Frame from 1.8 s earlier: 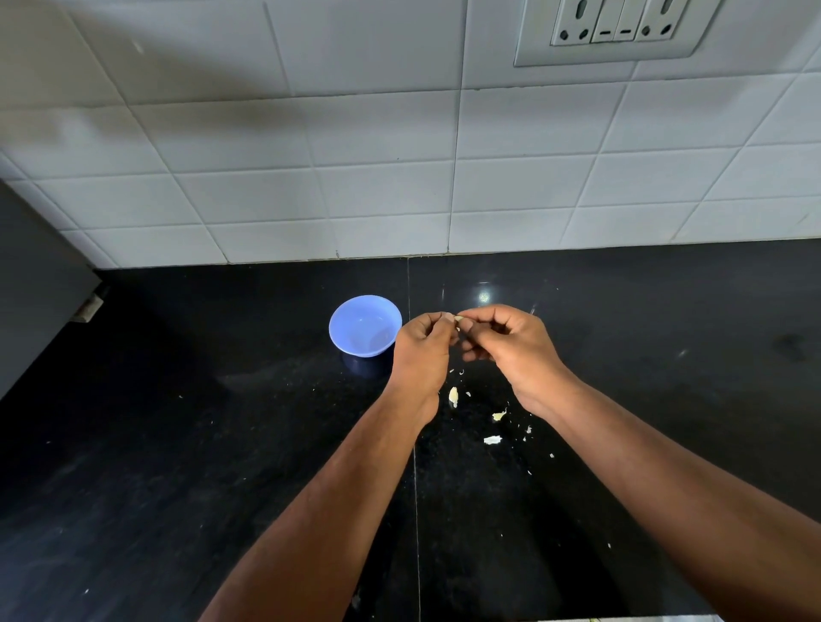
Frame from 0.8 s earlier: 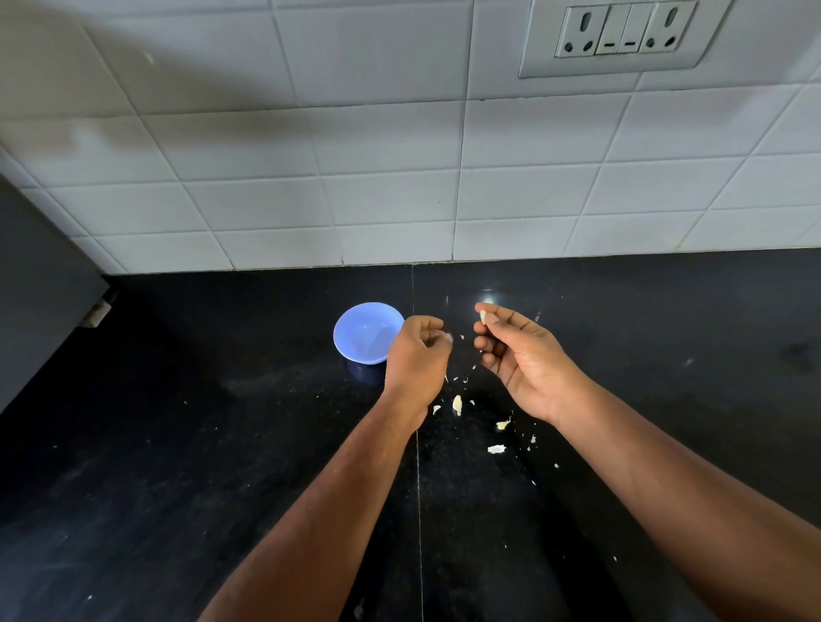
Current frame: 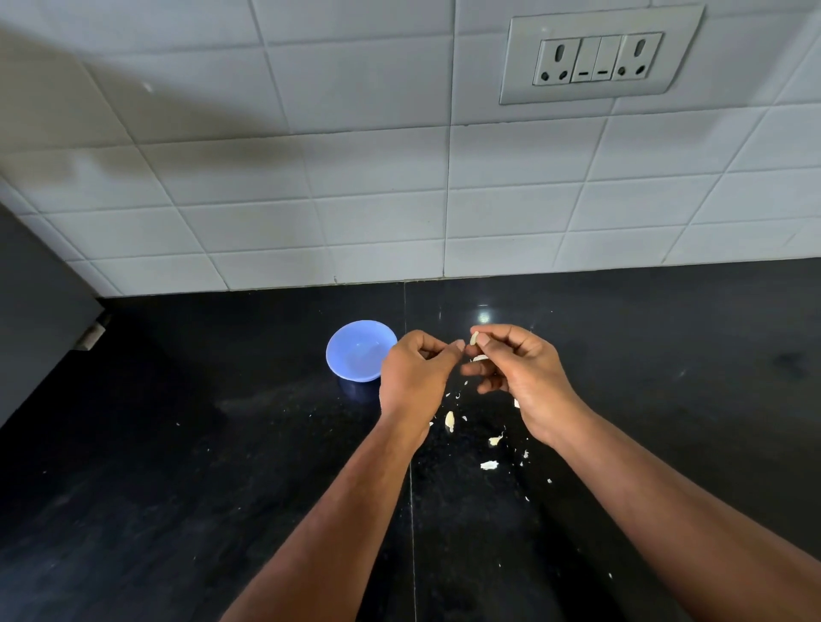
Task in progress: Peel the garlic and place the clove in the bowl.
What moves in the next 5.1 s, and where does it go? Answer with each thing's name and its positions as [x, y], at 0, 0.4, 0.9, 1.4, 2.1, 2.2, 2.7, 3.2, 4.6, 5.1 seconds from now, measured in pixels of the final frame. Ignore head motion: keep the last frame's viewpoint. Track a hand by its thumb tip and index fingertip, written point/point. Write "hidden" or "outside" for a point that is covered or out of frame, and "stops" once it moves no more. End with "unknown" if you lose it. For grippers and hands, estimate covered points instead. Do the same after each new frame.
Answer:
small garlic clove: [473, 339] [475, 340] [483, 347] [479, 344] [475, 333] [474, 336] [473, 332] [472, 332] [461, 356] [450, 362]
left hand: [460, 339]/[450, 355] [474, 344]/[469, 346] [481, 344]/[480, 352] [484, 349]/[479, 338] [466, 331]/[478, 325] [468, 330]/[473, 326] [461, 327]/[470, 326] [461, 333]/[475, 326] [455, 359]/[455, 359] [438, 358]/[441, 361]
right hand: [481, 341]/[472, 330] [483, 343]/[471, 337] [492, 341]/[479, 343] [485, 340]/[476, 336] [481, 331]/[471, 328] [479, 337]/[472, 329] [480, 338]/[475, 329] [482, 344]/[472, 331] [468, 365]/[461, 354] [456, 362]/[445, 356]

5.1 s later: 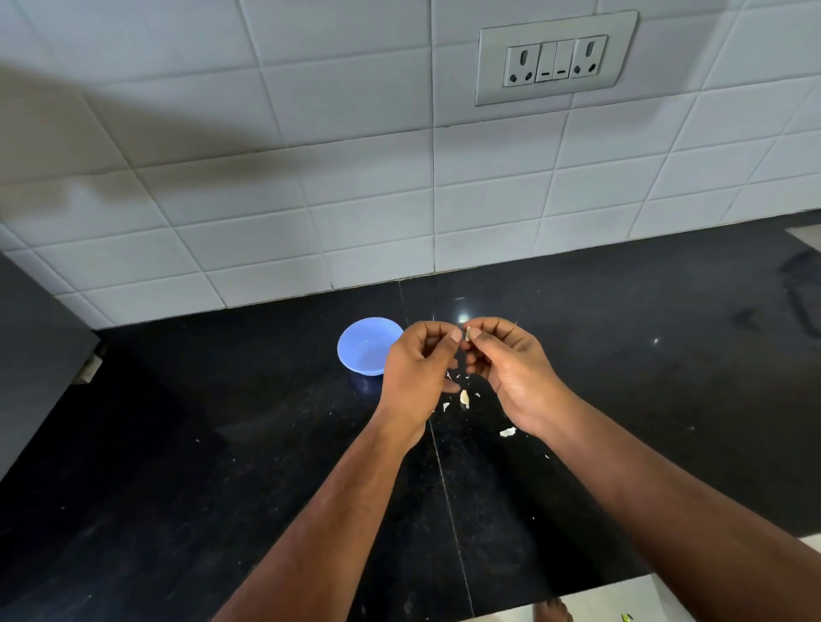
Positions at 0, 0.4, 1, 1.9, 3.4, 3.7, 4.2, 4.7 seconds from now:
small garlic clove: [466, 335] [469, 337] [483, 319] [489, 299] [486, 302] [488, 303] [490, 302] [477, 300]
left hand: [455, 332]/[457, 335] [465, 340]/[472, 335] [481, 318]/[480, 325] [474, 300]/[479, 304] [482, 306]/[486, 308] [482, 302]/[490, 308] [486, 302]/[484, 298] [472, 303]/[480, 306]
right hand: [471, 335]/[460, 330] [468, 340]/[462, 337] [489, 321]/[479, 316] [498, 304]/[490, 298] [497, 309]/[488, 298] [497, 307]/[487, 301] [495, 308]/[483, 302] [484, 304]/[477, 296]

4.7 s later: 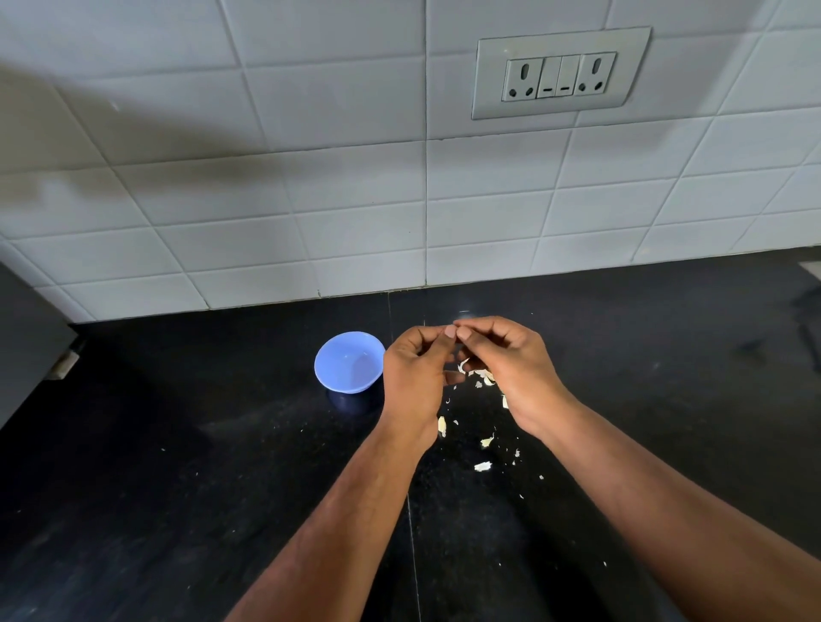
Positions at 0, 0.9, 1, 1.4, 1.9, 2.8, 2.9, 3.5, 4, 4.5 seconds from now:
small garlic clove: [455, 330] [432, 337] [431, 338] [416, 343] [395, 361] [370, 377] [378, 379] [374, 372] [382, 371] [394, 369]
left hand: [450, 331]/[458, 336] [431, 342]/[438, 344] [428, 343]/[435, 344] [411, 344]/[423, 353] [390, 359]/[394, 369] [363, 371]/[377, 390] [368, 372]/[384, 390] [378, 373]/[397, 385] [373, 364]/[385, 375] [393, 368]/[397, 379]
right hand: [463, 334]/[456, 325] [442, 337]/[431, 333] [439, 337]/[426, 334] [422, 345]/[406, 338] [400, 360]/[384, 353] [376, 374]/[369, 379] [385, 374]/[376, 378] [378, 368]/[378, 378] [392, 360]/[380, 373] [400, 360]/[387, 376]

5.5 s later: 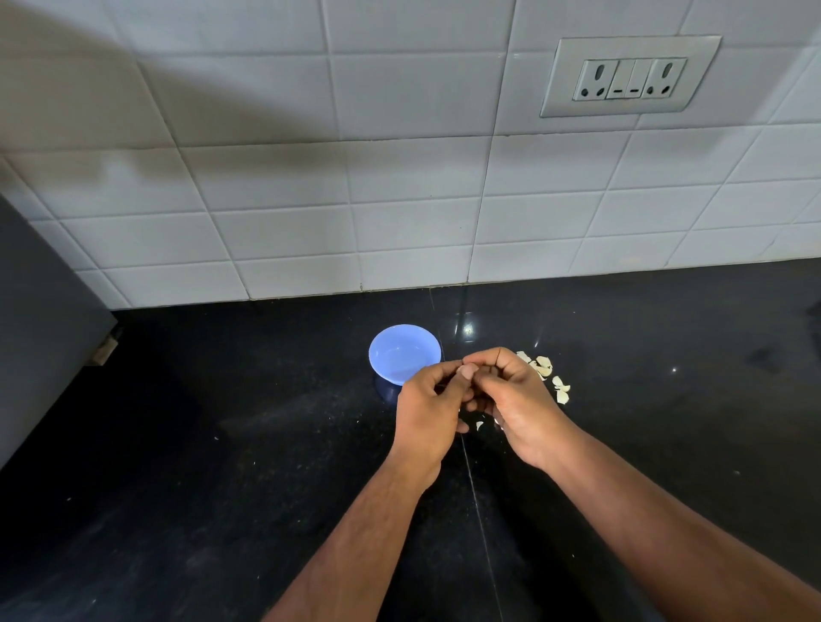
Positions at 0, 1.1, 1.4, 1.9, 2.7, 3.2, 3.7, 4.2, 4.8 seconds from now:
small garlic clove: [472, 371] [437, 372] [430, 376] [424, 346] [415, 374] stops
pale garlic clove: hidden hidden hidden [493, 418] [507, 419] [554, 388] [581, 377] [568, 386] [532, 415]
left hand: [465, 369]/[476, 370] [426, 367]/[433, 380] [415, 367]/[416, 387] [403, 380]/[414, 399] [480, 401]/[489, 395] [535, 394]/[543, 397] [562, 378]/[561, 388] [532, 385]/[530, 384] [481, 387]/[482, 386]
right hand: [469, 373]/[461, 368] [439, 377]/[435, 375] [436, 383]/[429, 380] [431, 346]/[419, 342] [498, 421]/[491, 412] [540, 387]/[527, 385] [567, 377]/[549, 382] [558, 390]/[550, 384] [530, 411]/[526, 416]

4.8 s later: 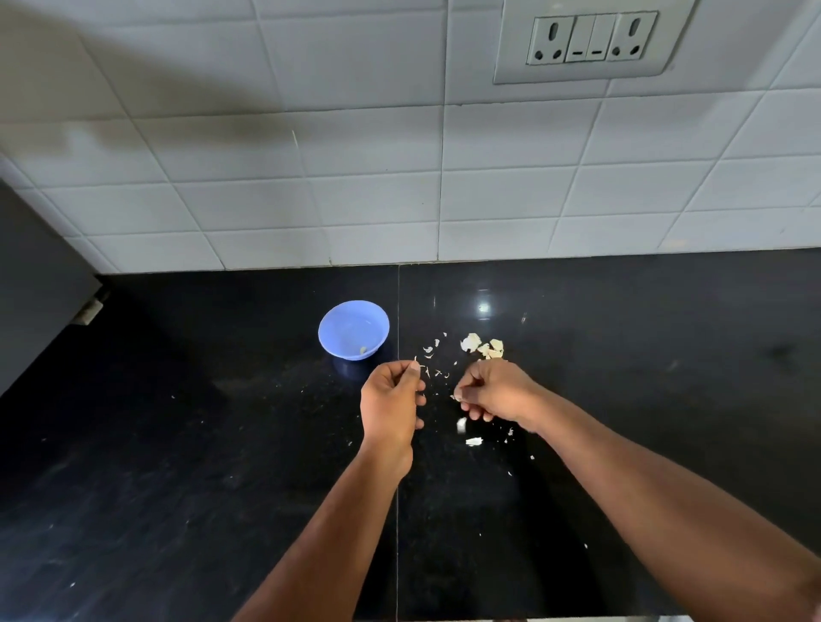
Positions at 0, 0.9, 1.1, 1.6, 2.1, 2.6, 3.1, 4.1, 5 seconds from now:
pale garlic clove: [457, 398] [463, 370] [462, 360] [463, 360] [468, 363] [479, 362] [469, 365] [465, 362] [460, 360]
left hand: [413, 366]/[416, 366] [463, 367]/[466, 369] [462, 362]/[469, 361] [459, 358]/[465, 362] [447, 367]/[457, 370] [451, 371]/[462, 363] [462, 364]/[471, 365] [455, 359]/[461, 374] [453, 359]/[458, 355]
right hand: [467, 394]/[460, 399] [471, 368]/[459, 361] [469, 359]/[460, 349] [470, 364]/[463, 351] [473, 365]/[468, 354] [484, 364]/[475, 351] [476, 368]/[471, 364] [474, 365]/[459, 359] [468, 363]/[461, 354]

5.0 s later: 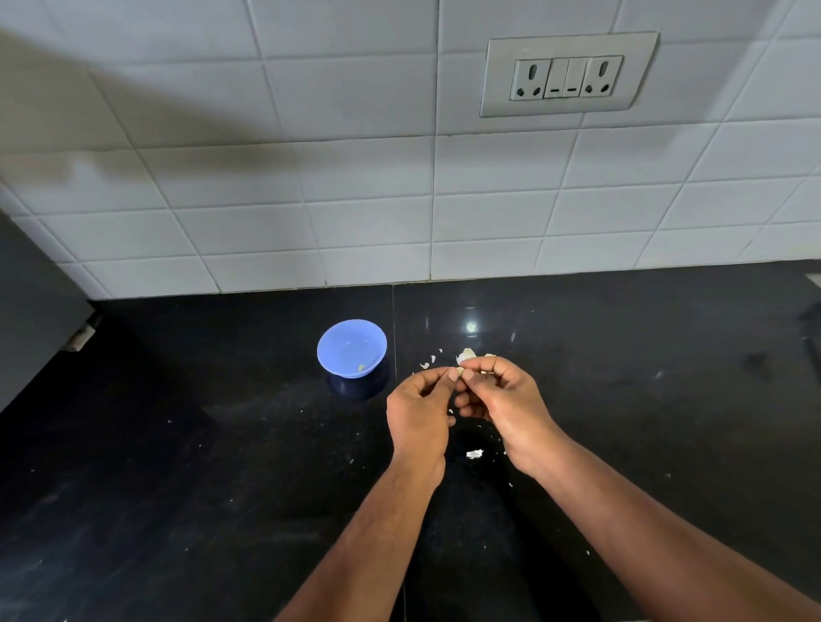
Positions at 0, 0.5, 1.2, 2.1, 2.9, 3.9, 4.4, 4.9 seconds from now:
pale garlic clove: [460, 372] [461, 368] [459, 373] [473, 382] [457, 372] [471, 374] [471, 363] [468, 353]
left hand: [452, 372]/[457, 369] [453, 376]/[464, 372] [449, 376]/[455, 375] [466, 381]/[463, 382] [451, 363]/[459, 370] [464, 371]/[465, 361] [467, 367]/[469, 356] [464, 355]/[462, 354]
right hand: [467, 376]/[459, 368] [468, 374]/[461, 363] [460, 376]/[449, 367] [479, 384]/[470, 380] [466, 382]/[458, 359] [477, 375]/[462, 379] [474, 366]/[460, 373] [471, 358]/[458, 358]

